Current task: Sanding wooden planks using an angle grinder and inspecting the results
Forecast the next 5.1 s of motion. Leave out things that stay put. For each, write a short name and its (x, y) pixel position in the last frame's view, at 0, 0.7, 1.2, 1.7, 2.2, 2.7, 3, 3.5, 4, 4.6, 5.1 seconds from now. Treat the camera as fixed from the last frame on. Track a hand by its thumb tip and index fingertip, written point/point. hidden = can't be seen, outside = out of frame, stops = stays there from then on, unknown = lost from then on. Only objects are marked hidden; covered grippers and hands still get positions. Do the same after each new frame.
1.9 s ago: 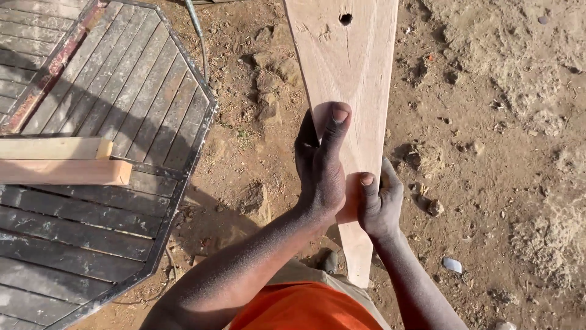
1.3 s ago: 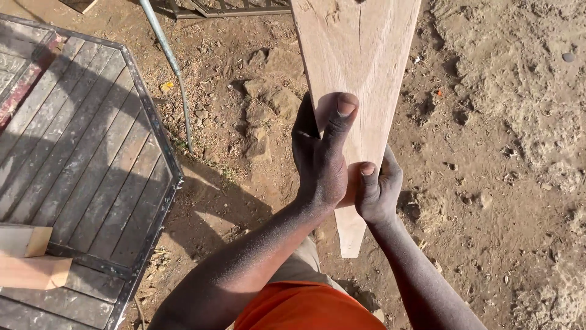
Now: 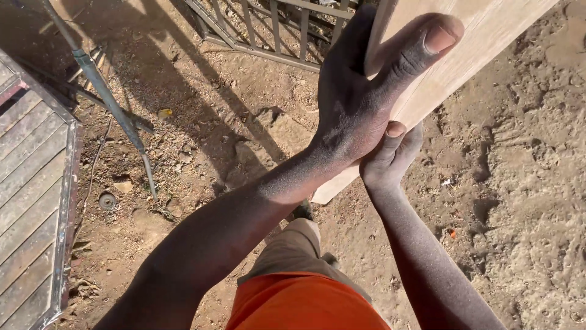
long pale wooden plank with knot: (440, 69) outside outside outside outside outside outside outside outside outside outside
left hand: (443, 35)/(422, 29) outside outside outside outside outside outside outside outside outside outside
right hand: (398, 128)/(392, 96) outside outside outside outside outside outside outside outside outside outside

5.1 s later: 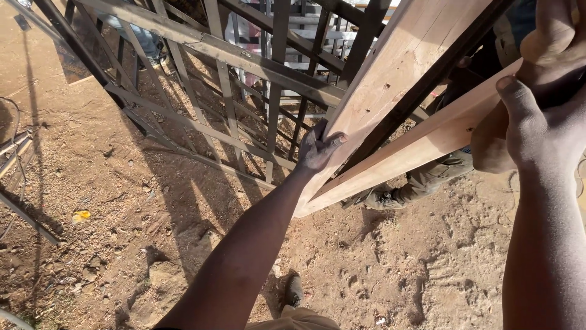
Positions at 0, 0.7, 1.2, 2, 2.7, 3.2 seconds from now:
long pale wooden plank with knot: (394, 73) (380, 57) (376, 58) (384, 53) (377, 77) (378, 75)
long pale wooden plank with drilled holes: (449, 130) (449, 128) (433, 128) (430, 79) (400, 110) (398, 115)
left hand: (338, 138)/(333, 131) (328, 119)/(339, 120) (340, 119)/(334, 116) (344, 133)/(316, 105) (335, 164)/(322, 132) (361, 122)/(345, 95)
right hand: (507, 82)/(548, 51) outside/(582, 46) (541, 26)/(560, 73) (470, 5)/(521, 2) (417, 18)/(517, 23) (420, 17)/(483, 26)

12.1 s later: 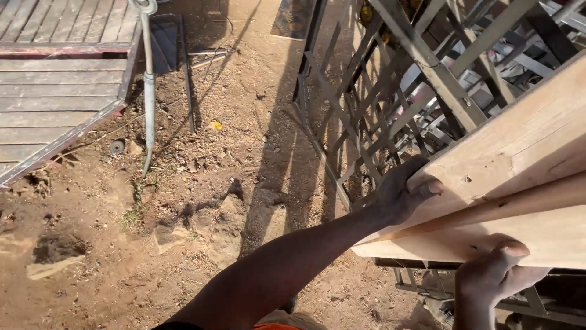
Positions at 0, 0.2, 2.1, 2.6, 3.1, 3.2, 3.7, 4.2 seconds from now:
long pale wooden plank with knot: (504, 160) (419, 124) outside outside outside outside outside outside
long pale wooden plank with drilled holes: (517, 229) (461, 185) outside outside outside outside outside outside
left hand: (440, 182)/(436, 177) (374, 170)/(370, 153) outside outside outside outside outside outside
right hand: (525, 246)/(523, 246) (445, 211)/(485, 207) outside outside outside outside outside/(15, 71) outside/(3, 67)

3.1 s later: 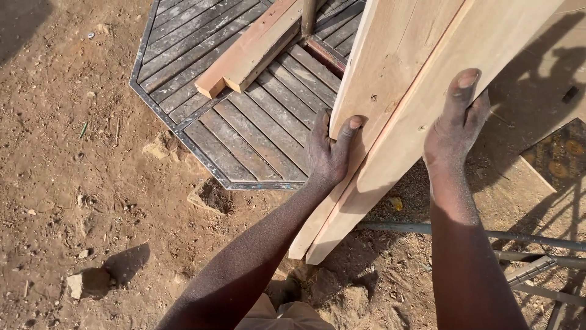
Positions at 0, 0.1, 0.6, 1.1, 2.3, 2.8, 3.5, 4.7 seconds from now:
long pale wooden plank with knot: (383, 78) (380, 72) (346, 30) (280, 31) (276, 117) (275, 114) (268, 127) (268, 180)
long pale wooden plank with drilled holes: (421, 115) (423, 110) (437, 98) (397, 97) (314, 121) (313, 121) (306, 128) (302, 165)
left hand: (357, 120)/(335, 136) (353, 120)/(330, 136) (315, 121)/(318, 119) (278, 105)/(277, 100) (265, 174)/(260, 188) (264, 168)/(263, 166) (272, 151)/(261, 130) (285, 183)/(263, 164)
right hand: (461, 77)/(457, 74) (451, 92)/(465, 67) (407, 148)/(388, 173) (368, 140)/(374, 150) (295, 169)/(303, 174) (299, 173)/(301, 181) (299, 139)/(321, 135) unknown

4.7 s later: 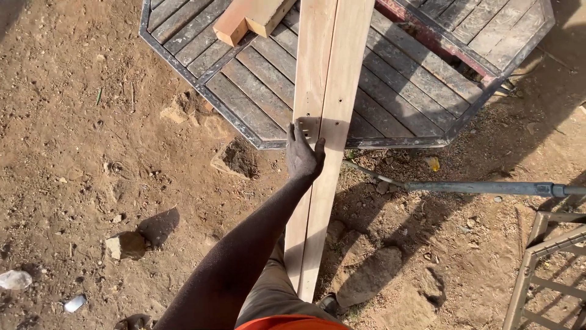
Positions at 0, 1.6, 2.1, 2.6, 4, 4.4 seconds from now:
left hand: (323, 142)/(296, 121) (318, 165)/(294, 142) (336, 177)/(310, 150) (314, 211)/(286, 184) (99, 100)/(104, 94) outside/(54, 5)

